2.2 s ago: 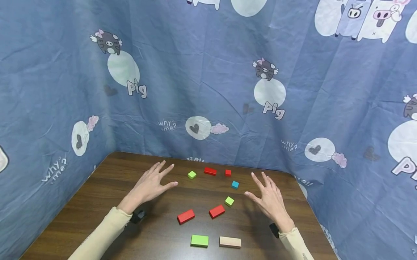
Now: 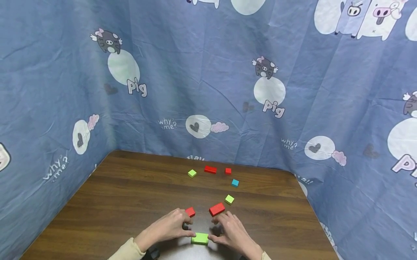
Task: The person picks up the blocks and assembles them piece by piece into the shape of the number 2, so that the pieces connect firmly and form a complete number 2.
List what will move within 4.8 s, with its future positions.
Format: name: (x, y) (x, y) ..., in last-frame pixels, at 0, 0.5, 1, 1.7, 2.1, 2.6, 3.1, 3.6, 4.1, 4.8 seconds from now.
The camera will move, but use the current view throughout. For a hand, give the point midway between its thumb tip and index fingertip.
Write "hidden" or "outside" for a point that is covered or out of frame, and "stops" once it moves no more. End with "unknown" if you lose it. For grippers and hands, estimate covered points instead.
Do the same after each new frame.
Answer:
left hand: (188, 228) (186, 234) (189, 235) (191, 236) (192, 234) (191, 233) (188, 233) stops
right hand: (204, 228) (201, 235) (202, 237) (203, 236) (204, 234) (203, 233) (199, 234) (198, 233) (199, 232) (214, 222)

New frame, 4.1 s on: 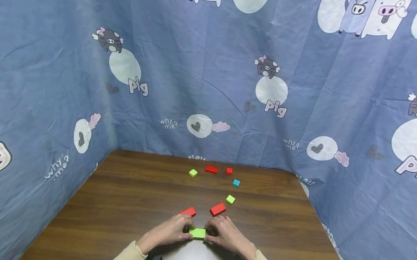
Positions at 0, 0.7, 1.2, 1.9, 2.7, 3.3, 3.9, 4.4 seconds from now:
right hand: (199, 233) (215, 222) (223, 220) (225, 232) (224, 237) (226, 236) (227, 233) (226, 232)

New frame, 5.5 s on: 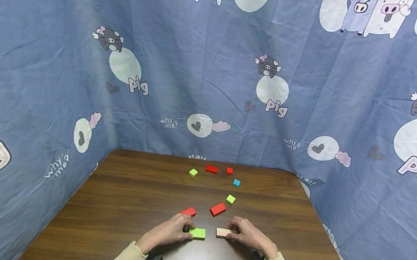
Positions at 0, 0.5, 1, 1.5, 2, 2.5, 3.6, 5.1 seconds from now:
plain wooden block: (227, 233) (223, 234) (221, 234) (218, 234) (216, 235) (216, 235) (214, 235) hidden
right hand: (220, 232) (216, 232) (214, 233) (212, 233) (210, 234) (208, 233) (199, 230) (196, 232)

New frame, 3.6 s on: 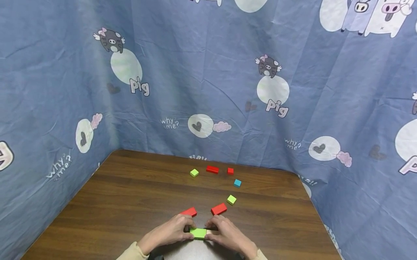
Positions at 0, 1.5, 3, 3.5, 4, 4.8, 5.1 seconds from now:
left hand: (189, 233) (189, 233) (182, 212) (184, 212) (184, 212) (189, 212) (190, 213)

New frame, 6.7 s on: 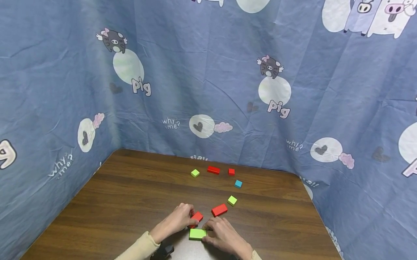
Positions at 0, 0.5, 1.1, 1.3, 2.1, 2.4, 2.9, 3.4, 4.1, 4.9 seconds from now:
right hand: (198, 234) (197, 234) (197, 228) (201, 224) (215, 210) (217, 208) (217, 207) (216, 206) stops

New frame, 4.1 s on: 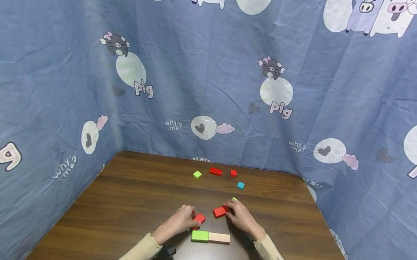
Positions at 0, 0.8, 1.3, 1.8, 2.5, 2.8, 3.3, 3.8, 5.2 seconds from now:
long red block: (221, 211) (219, 210) (216, 210) (212, 210) stops
right hand: (218, 208) (216, 206) (213, 206) (210, 207) (206, 207) (205, 207) (204, 207) (204, 207) (207, 206)

